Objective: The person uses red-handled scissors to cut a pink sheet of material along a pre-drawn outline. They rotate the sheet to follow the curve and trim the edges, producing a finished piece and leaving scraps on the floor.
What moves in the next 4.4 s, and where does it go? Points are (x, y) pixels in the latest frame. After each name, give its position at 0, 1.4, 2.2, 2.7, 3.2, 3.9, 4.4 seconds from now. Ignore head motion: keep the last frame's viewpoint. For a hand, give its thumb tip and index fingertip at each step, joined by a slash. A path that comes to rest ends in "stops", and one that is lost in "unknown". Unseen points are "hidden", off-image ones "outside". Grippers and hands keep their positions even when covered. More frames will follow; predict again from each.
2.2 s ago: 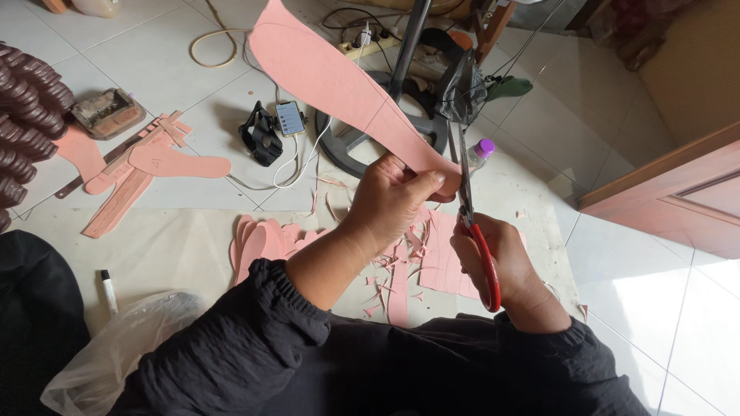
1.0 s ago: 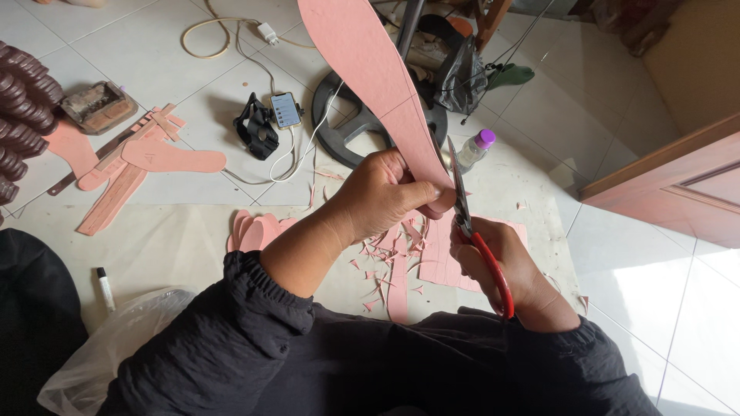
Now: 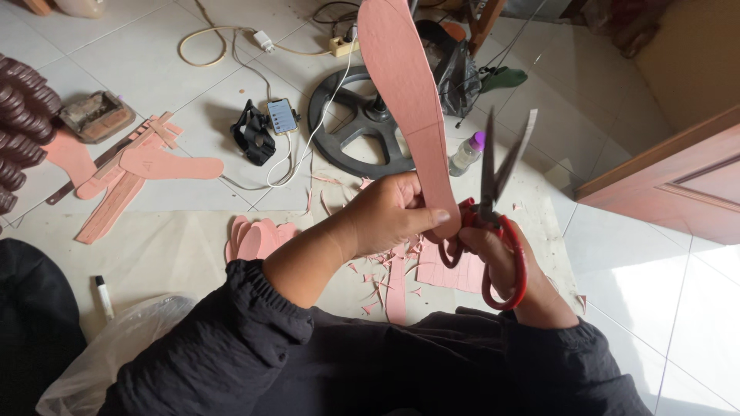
red-handled scissors: (487, 217) outside outside outside outside outside (702, 38)
pink insole cutout: (414, 116) outside outside hidden outside outside (711, 47)
left hand: (464, 213)/(473, 207) outside outside unknown
right hand: (479, 230)/(459, 230) outside outside outside outside outside (698, 53)/(693, 74)

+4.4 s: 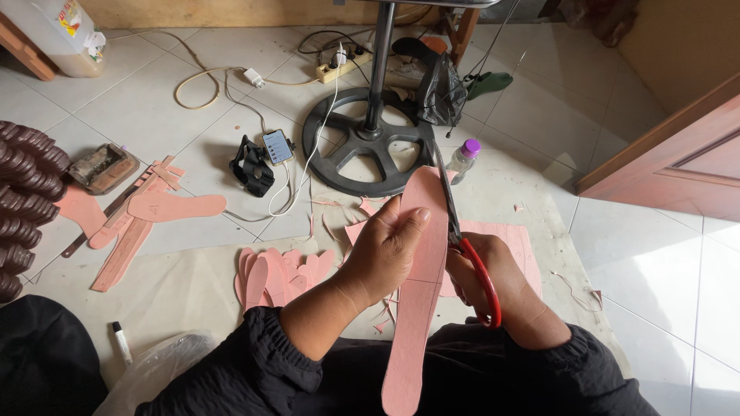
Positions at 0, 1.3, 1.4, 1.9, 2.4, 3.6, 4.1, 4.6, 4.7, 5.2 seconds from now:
red-handled scissors: (457, 236) (434, 272) (431, 276) (448, 310) (464, 304) (496, 259) (479, 261) (449, 278) (451, 279) (453, 286)
pink insole cutout: (420, 283) (384, 312) (382, 312) (381, 350) (386, 341) (428, 232) (438, 206) (396, 223) stops
left hand: (423, 215)/(433, 216) (403, 261)/(411, 248) (398, 258)/(409, 242) (421, 297)/(436, 290) (431, 287)/(443, 278) (422, 239)/(428, 243) (429, 223)/(426, 226) (394, 240)/(390, 234) (395, 239)/(393, 236) (402, 237)/(398, 234)
right hand: (451, 254)/(451, 271) (425, 287)/(429, 296) (423, 291)/(426, 297) (438, 330)/(444, 331) (457, 321)/(462, 329) (470, 264)/(462, 268) (452, 271)/(446, 275) (425, 293)/(424, 293) (431, 292)/(428, 295) (435, 307)/(435, 302)

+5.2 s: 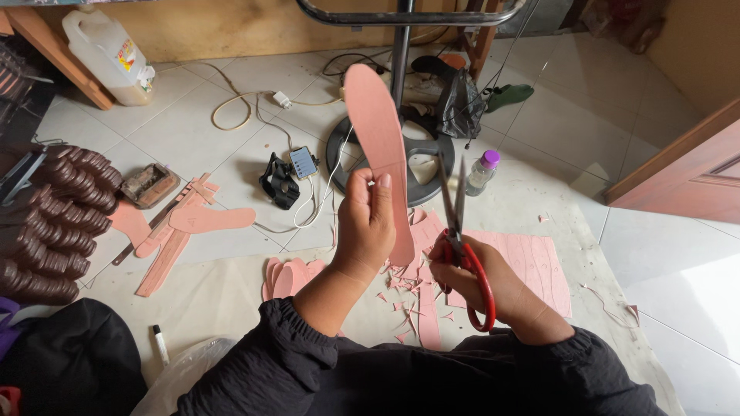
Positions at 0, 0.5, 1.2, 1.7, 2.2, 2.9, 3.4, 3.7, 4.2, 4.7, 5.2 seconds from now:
red-handled scissors: (456, 242) (445, 249) (459, 244) (456, 249) (472, 246) (478, 237) (476, 233) (474, 235) (473, 230) (480, 250) (480, 232)
pink insole cutout: (387, 163) (398, 158) (405, 146) (406, 155) (427, 159) (435, 158) (431, 155) (425, 156) (424, 154) (415, 180) (434, 187)
left hand: (388, 177)/(385, 178) (408, 181)/(399, 172) (415, 169)/(408, 162) (411, 176)/(406, 173) (431, 176)/(432, 183) (440, 179)/(442, 196) (433, 176)/(436, 192) (429, 178)/(435, 188) (428, 176)/(432, 186) (387, 150)/(395, 156) (408, 156)/(412, 163)
right hand: (433, 267)/(434, 264) (418, 277)/(430, 278) (446, 270)/(456, 290) (445, 274)/(452, 297) (448, 270)/(456, 288) (455, 249)/(457, 276) (449, 241)/(455, 282) (443, 240)/(453, 286) (444, 236)/(458, 284) (451, 259)/(475, 295) (460, 266)/(468, 283)

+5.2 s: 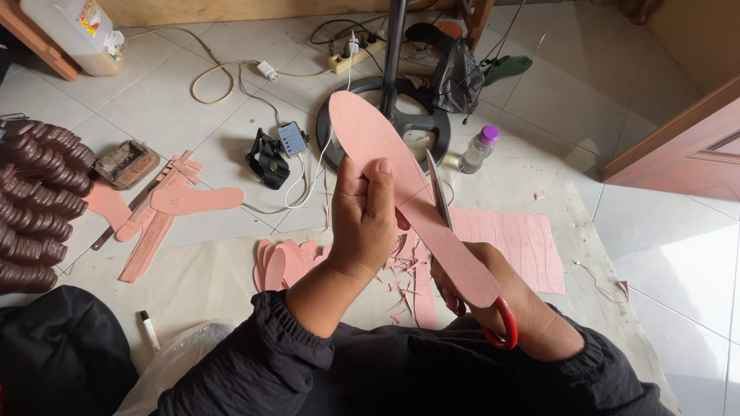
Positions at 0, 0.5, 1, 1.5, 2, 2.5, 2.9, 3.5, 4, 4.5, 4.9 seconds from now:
red-handled scissors: (456, 237) (450, 240) (451, 235) (462, 227) (459, 224) (463, 216) (458, 215) (465, 223) (524, 203) (523, 256) (574, 284)
pink insole cutout: (410, 194) (406, 194) (409, 192) (429, 201) (427, 197) (440, 207) (435, 209) (443, 219) (341, 156) (271, 227) (283, 258)
left hand: (384, 163)/(389, 169) (379, 165)/(385, 170) (388, 163)/(392, 163) (406, 174)/(406, 176) (404, 171)/(406, 172) (419, 178)/(421, 178) (413, 180)/(412, 185) (421, 186)/(422, 194) (327, 152)/(327, 138) (266, 208)/(270, 223) (299, 236)/(271, 235)
right hand: (434, 271)/(443, 287) (433, 275)/(445, 294) (435, 269)/(445, 287) (444, 256)/(448, 271) (447, 256)/(450, 267) (449, 250)/(445, 260) (443, 252)/(441, 259) (440, 244)/(439, 252) (485, 265)/(472, 251) (514, 247)/(509, 253) (580, 267)/(570, 271)

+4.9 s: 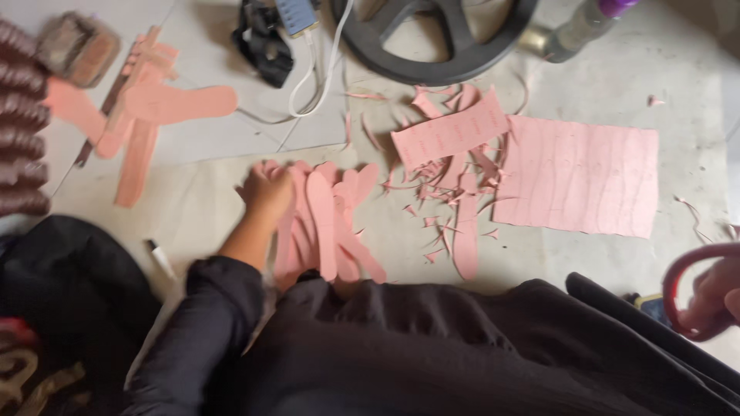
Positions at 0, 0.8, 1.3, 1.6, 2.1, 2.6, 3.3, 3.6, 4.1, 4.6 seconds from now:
red-handled scissors: (700, 283) outside outside outside outside outside outside outside outside (682, 282)
wide pink strip with drawn outlines: (451, 131) (470, 138) outside outside outside outside (568, 247) (512, 198) (534, 148) (490, 157)
left hand: (296, 163)/(260, 158) (435, 171)/(429, 130) (541, 57)/(544, 31) outside outside outside outside (715, 301)/(738, 285) (729, 304)/outside (649, 289)/(679, 248)
right hand: (724, 263)/(698, 260) outside outside outside outside (729, 299)/(680, 270) (729, 339)/(644, 316) (736, 330)/(655, 333) (712, 315)/(666, 322) (643, 297)/(631, 317)

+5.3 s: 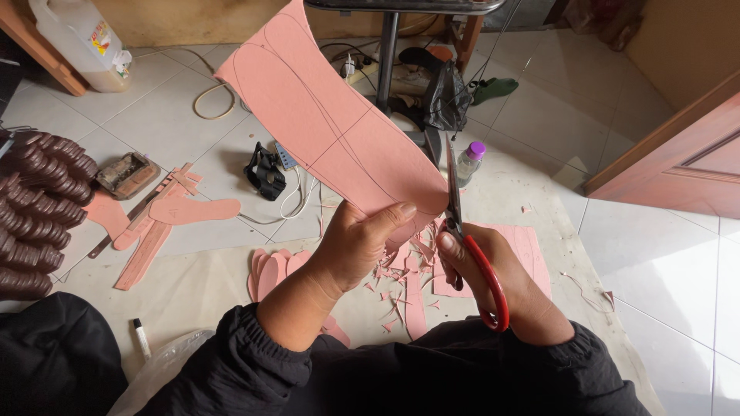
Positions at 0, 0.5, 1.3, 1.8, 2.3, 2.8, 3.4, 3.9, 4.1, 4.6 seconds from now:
red-handled scissors: (456, 228) (464, 235) (457, 251) (478, 251) (474, 248) (471, 255) (457, 229) (460, 255) (457, 258) (454, 258)
wide pink strip with drawn outlines: (338, 139) (350, 142) (364, 179) (405, 209) (403, 235) (406, 262) (447, 285) (438, 299) stops
left hand: (407, 206)/(423, 190) (414, 212)/(429, 198) (413, 241)/(427, 232) (414, 241)/(428, 230) (395, 225)/(406, 208) (392, 223)/(415, 210) (423, 236)/(432, 222) (419, 236)/(425, 230) stops
right hand: (442, 233)/(448, 266) (448, 242)/(458, 273) (451, 258)/(456, 291) (446, 270)/(442, 260) (454, 258)/(453, 275) (447, 276)/(435, 272) (440, 286)/(434, 277) (440, 311)/(433, 273) (439, 311)/(430, 274) (442, 301)/(439, 289)

